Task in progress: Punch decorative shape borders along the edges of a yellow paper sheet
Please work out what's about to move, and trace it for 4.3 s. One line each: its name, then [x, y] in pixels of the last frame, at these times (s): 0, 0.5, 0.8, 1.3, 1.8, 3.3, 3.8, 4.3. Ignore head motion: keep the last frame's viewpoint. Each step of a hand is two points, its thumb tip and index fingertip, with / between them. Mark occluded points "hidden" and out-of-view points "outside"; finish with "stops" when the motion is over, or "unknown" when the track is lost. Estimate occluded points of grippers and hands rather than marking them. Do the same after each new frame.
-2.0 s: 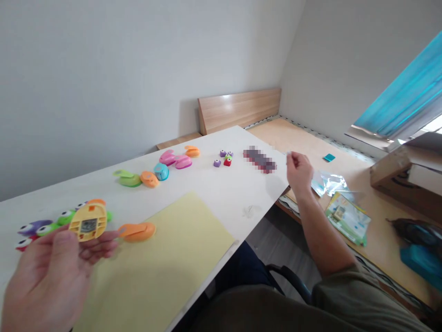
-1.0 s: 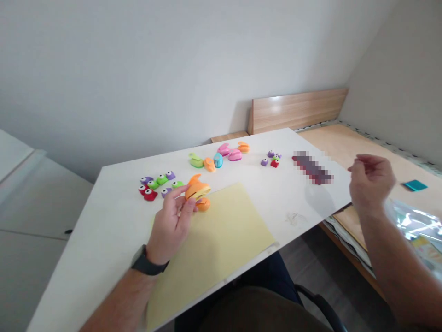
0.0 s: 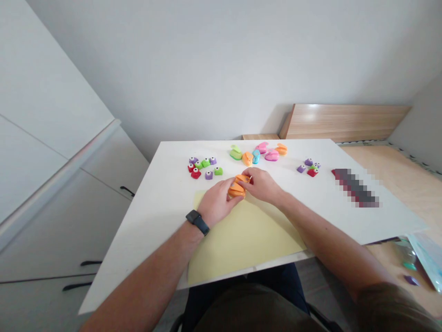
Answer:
orange lever craft punch: [247, 159] [247, 159] [247, 159] [246, 157] [249, 171] [247, 183] [247, 183] hidden
left hand: [242, 197]/[240, 181] [242, 194]/[233, 176] [239, 186]/[230, 172] [238, 186]/[229, 173] [239, 187]/[230, 171] [242, 184]/[244, 180] [242, 184]/[245, 183] [238, 179]/[241, 180]
right hand: [240, 181]/[243, 179] [241, 174]/[244, 171] [245, 165]/[249, 160] [247, 158]/[248, 155] [254, 160]/[251, 167] [252, 168]/[251, 183] [253, 168]/[253, 183] unknown

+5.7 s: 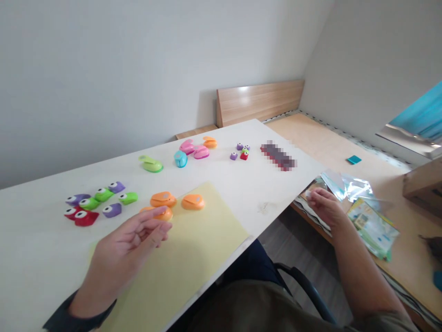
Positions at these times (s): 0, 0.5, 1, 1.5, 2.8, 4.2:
blue lever craft punch: [180, 160] [180, 160] [180, 160] [181, 160] [166, 203] [160, 209]
left hand: [169, 227]/[165, 211] [169, 224]/[164, 210] [169, 227]/[168, 212] [164, 224]/[166, 212] [142, 221]/[152, 205] [158, 228]/[151, 198]
right hand: [311, 194]/[311, 194] [316, 177]/[316, 178] [298, 142]/[299, 137] [175, 166]/[179, 153] [156, 189]/[160, 200] [152, 195]/[160, 203]

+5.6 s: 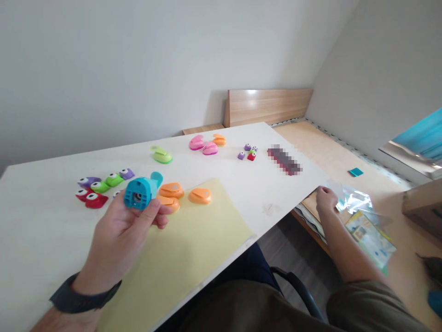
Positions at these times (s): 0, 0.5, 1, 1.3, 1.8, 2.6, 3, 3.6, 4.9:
blue lever craft punch: hidden hidden [162, 199] [175, 204] [170, 175] [180, 177] stops
green lever craft punch: [162, 155] [162, 155] [162, 155] [162, 155] [162, 155] [162, 155] [159, 158] [128, 196] [147, 198]
right hand: [322, 182]/[321, 185] [322, 177]/[326, 174] [303, 153]/[302, 150] [184, 195]/[186, 183] [168, 165]/[171, 170] [173, 168]/[176, 165] [158, 157]/[164, 154] [131, 185]/[149, 196] [161, 196]/[156, 186]

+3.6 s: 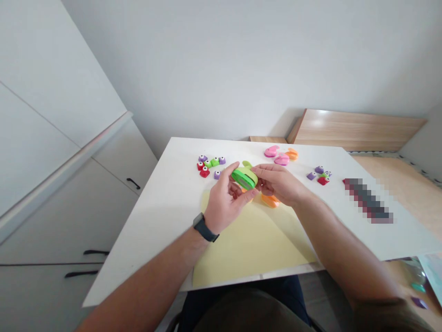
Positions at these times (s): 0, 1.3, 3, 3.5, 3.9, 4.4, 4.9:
green lever craft punch: [244, 176] [250, 181] [244, 175] [246, 175] [243, 175] [246, 179] [243, 167]
left hand: [256, 192]/[239, 164] [246, 180]/[246, 174] [245, 173]/[243, 172] [245, 173]/[245, 170] [240, 175]/[238, 168] [248, 183]/[246, 171] [240, 173]/[232, 168]
right hand: [252, 170]/[254, 181] [262, 184]/[254, 175] outside unknown

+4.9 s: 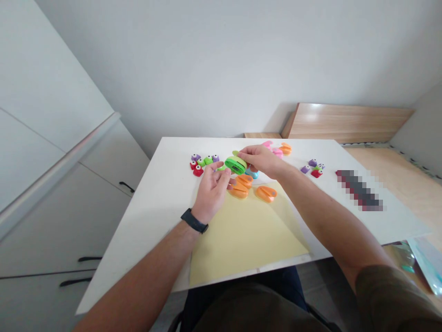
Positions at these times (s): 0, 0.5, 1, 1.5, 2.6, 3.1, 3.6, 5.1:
green lever craft punch: [235, 164] [235, 169] [232, 170] [239, 176] [242, 177] [243, 177] [241, 176] [237, 160]
left hand: [232, 170]/[225, 165] [242, 180]/[231, 161] [237, 174]/[228, 168] [232, 171]/[228, 175] [235, 172]/[237, 171] [235, 173]/[237, 173] [232, 171]/[235, 168] [228, 173]/[217, 164]
right hand: [233, 154]/[239, 161] [235, 161]/[236, 165] [234, 172]/[232, 173] [239, 184]/[232, 176] [240, 186]/[234, 179] [243, 188]/[236, 180] [237, 188]/[236, 176] [238, 164]/[239, 156]

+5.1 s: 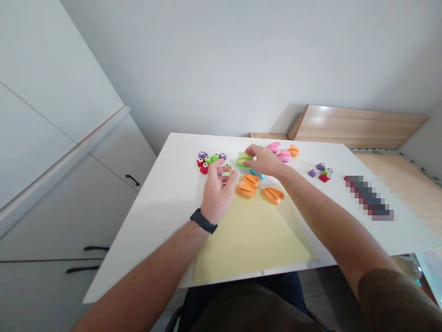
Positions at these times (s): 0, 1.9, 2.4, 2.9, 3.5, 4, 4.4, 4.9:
blue lever craft punch: [257, 173] [277, 164] [271, 168] stops
pink lever craft punch: [284, 157] hidden [282, 155] [269, 166] [261, 185] [255, 177] stops
left hand: [237, 172]/[226, 162] [254, 184]/[243, 168] [254, 185]/[244, 169] [257, 189]/[247, 168] [264, 193]/[261, 172] [252, 177]/[254, 168] [250, 177]/[251, 172] [247, 174]/[250, 173]
right hand: [245, 163]/[246, 156] [273, 162]/[273, 158] [280, 157]/[284, 149] [279, 155]/[275, 167] [268, 171]/[263, 181] [258, 185]/[267, 189] [263, 182]/[271, 191] [268, 180]/[273, 190]

